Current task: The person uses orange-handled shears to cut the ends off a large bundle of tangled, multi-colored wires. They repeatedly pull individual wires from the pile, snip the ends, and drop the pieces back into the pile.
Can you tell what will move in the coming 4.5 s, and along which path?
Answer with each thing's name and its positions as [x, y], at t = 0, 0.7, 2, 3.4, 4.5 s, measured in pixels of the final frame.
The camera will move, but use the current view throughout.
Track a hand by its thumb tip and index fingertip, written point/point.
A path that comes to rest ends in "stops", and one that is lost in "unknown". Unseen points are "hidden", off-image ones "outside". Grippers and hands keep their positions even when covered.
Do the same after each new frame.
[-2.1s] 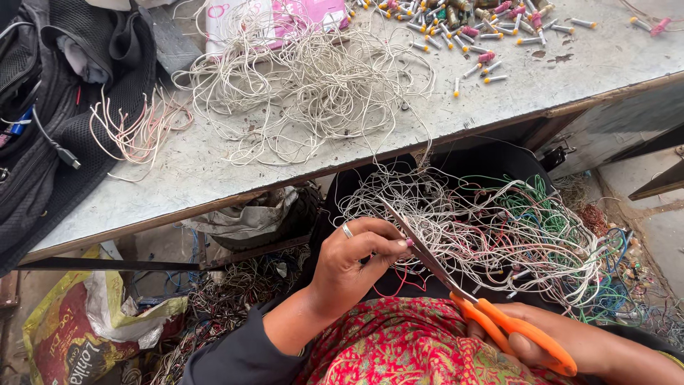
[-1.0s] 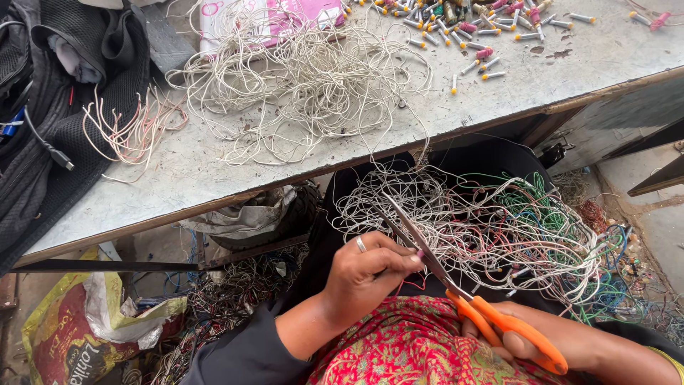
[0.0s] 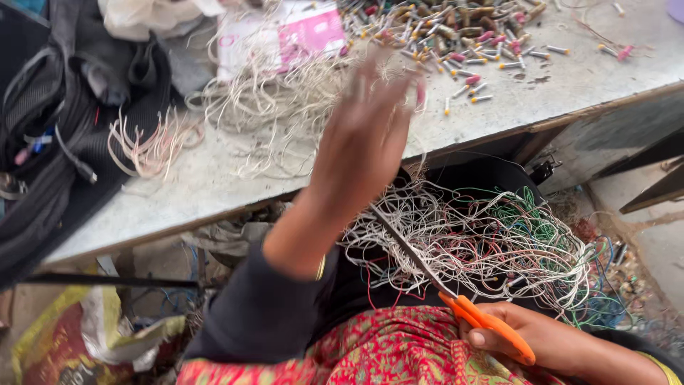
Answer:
orange-handled shears: [451, 296] [554, 269] [520, 242] [510, 241] [504, 244]
tangled bundle of multi-colored wires: [470, 242] [470, 242] [457, 236] stops
left hand: [415, 99]/[429, 63] [424, 272]/[431, 244] [410, 244]/[419, 235] [398, 246]/[403, 244] [408, 250]/[411, 238]
right hand: [469, 335]/[457, 327] [551, 329]/[535, 304] [513, 285]/[504, 267] [503, 289]/[495, 269] [504, 289]/[491, 276]

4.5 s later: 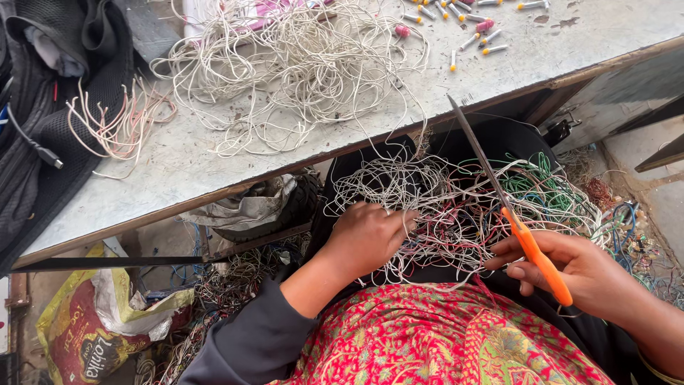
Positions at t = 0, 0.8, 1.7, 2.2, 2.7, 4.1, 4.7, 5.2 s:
orange-handled shears: [513, 217] [503, 213] [483, 284] [480, 280] [466, 277] [528, 250] [491, 271] [485, 270]
tangled bundle of multi-colored wires: [465, 216] [470, 215] [469, 223] [469, 223] [471, 225] [470, 218] [473, 219] [479, 220]
left hand: [410, 230]/[413, 217] [402, 218]/[409, 211] [359, 209]/[360, 201] [404, 252]/[409, 243] [403, 253]/[411, 246] [427, 203]/[428, 192] [381, 184]/[377, 174] [420, 225]/[417, 212]
right hand: [514, 265]/[500, 251] [508, 269]/[496, 254] [537, 295]/[508, 318] [545, 300]/[493, 317] [494, 310]/[482, 323] [621, 286]/[539, 295] [560, 298]/[508, 322] [552, 291]/[496, 316]

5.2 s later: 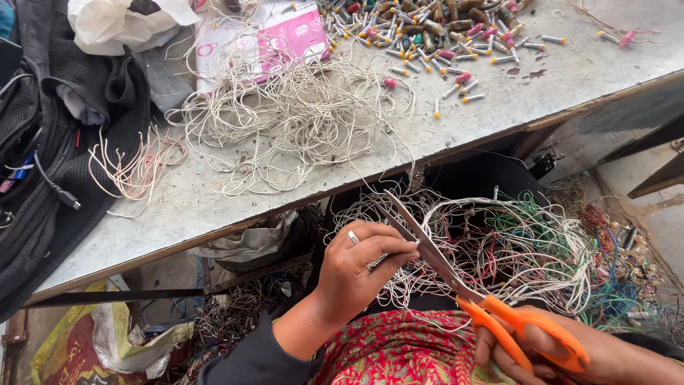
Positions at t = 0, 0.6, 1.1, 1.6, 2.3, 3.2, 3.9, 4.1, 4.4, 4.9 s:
orange-handled shears: [478, 299] [510, 271] [616, 261] [516, 280] [507, 289] [509, 300] outside [676, 238] [637, 237] [546, 220]
tangled bundle of multi-colored wires: [470, 251] [463, 247] [481, 246] [482, 248] [479, 252] [503, 264] [500, 249] [492, 250] [504, 240] [461, 241]
left hand: [414, 257]/[410, 245] [416, 111]/[412, 72] [509, 202]/[499, 207] [431, 189]/[432, 177] [429, 216]/[432, 205] [447, 226]/[454, 221] [528, 196]/[548, 178] [513, 216]/[508, 212] [464, 199]/[469, 190] [441, 256]/[448, 243]
right hand: [539, 320]/[492, 346] [560, 300]/[526, 329] outside/[585, 331] [598, 335]/[537, 340] [575, 323]/[510, 332] [560, 341]/[523, 354] outside/[623, 317] outside/[618, 311] outside/[592, 299] [583, 262]/[534, 268]

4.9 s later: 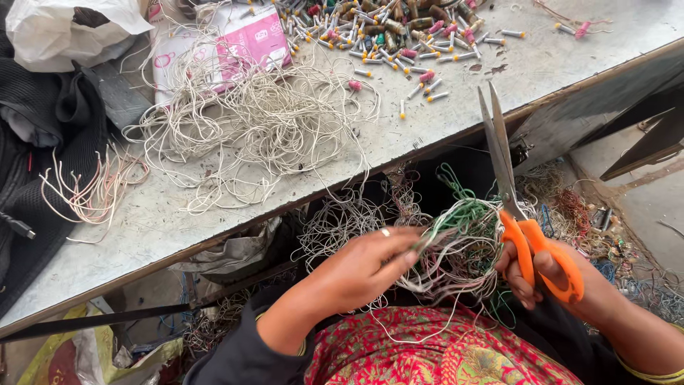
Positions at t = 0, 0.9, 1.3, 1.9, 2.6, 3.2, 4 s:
orange-handled shears: [515, 214] [504, 234] [504, 231] [466, 324] [448, 309] [513, 262] [476, 288]
tangled bundle of multi-colored wires: [433, 241] [426, 242] [416, 241] [395, 249] [411, 247] [417, 259] [409, 253]
left hand: [410, 258]/[418, 243] [393, 232]/[400, 216] [356, 244]/[352, 238] [327, 235]/[322, 229] [385, 283]/[380, 272] [381, 158]/[387, 128] [373, 226]/[369, 220]
right hand: [550, 255]/[507, 262] [522, 282]/[496, 270] [521, 281]/[498, 272] [509, 339]/[492, 371] [488, 342]/[460, 356] [563, 317]/[514, 315] [544, 327]/[494, 340]

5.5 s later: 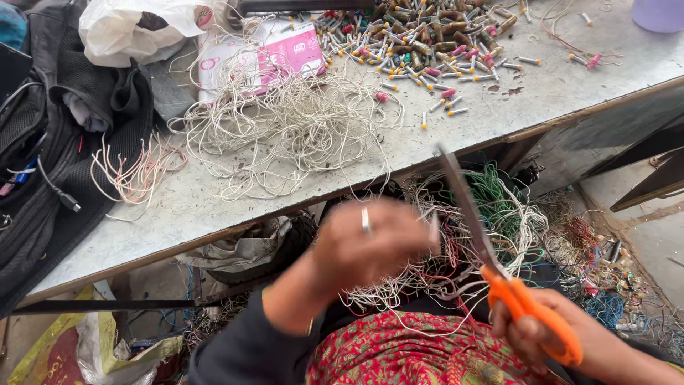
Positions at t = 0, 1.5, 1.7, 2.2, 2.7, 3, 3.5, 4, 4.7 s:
orange-handled shears: [497, 275] [516, 269] [511, 275] [497, 263] [509, 264] [496, 256] [499, 259] [491, 264] [490, 266]
tangled bundle of multi-colored wires: [449, 246] [429, 237] [434, 243] [434, 239] [435, 244] [434, 238] [436, 234] stops
left hand: [422, 244]/[432, 238] [398, 245]/[395, 234] [409, 247]/[412, 237] [412, 231]/[407, 216] [403, 217]/[413, 192] [425, 232]/[428, 212] [442, 252]/[446, 238] [445, 253]/[447, 237] [451, 263]/[454, 245]
right hand: [519, 318]/[504, 328] [526, 319]/[516, 312] [525, 332]/[517, 320] [508, 321]/[503, 306] [506, 339]/[535, 299] [494, 316]/[522, 269] [489, 317]/[522, 267] [491, 309]/[516, 287] [478, 323]/[498, 283]

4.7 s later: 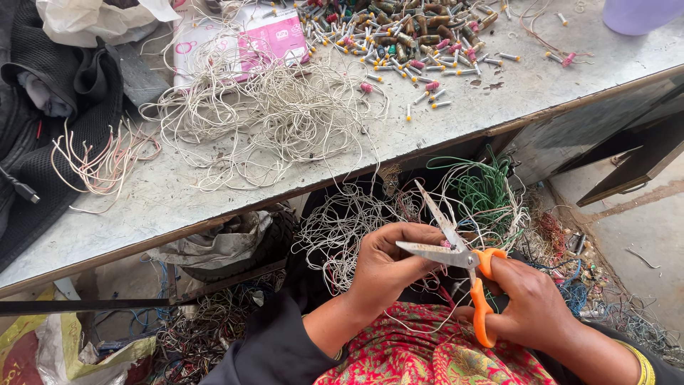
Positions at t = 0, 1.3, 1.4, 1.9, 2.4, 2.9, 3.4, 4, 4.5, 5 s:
orange-handled shears: [472, 260] [519, 231] [529, 228] [597, 223] [535, 227] [515, 235] [508, 242] [501, 210] [497, 214] [503, 218]
tangled bundle of multi-colored wires: [417, 225] [425, 241] [424, 241] [418, 230] [441, 241] [434, 238] [434, 238] [425, 234] [413, 234] [420, 233]
left hand: [436, 257]/[438, 238] [395, 215]/[394, 202] [381, 210]/[378, 195] [358, 198]/[350, 179] [405, 230]/[407, 215] [378, 202]/[392, 175] [410, 227]/[406, 201] [396, 246]/[396, 214] [363, 247]/[364, 232] [359, 242]/[376, 231]
right hand: [461, 316]/[480, 276] [526, 297]/[505, 264] [546, 300]/[499, 256] [552, 307]/[550, 234] [542, 303]/[556, 237] [519, 292]/[514, 252] [505, 302]/[500, 272] [495, 260]/[495, 249] [492, 262]/[491, 250] [503, 265]/[496, 248]

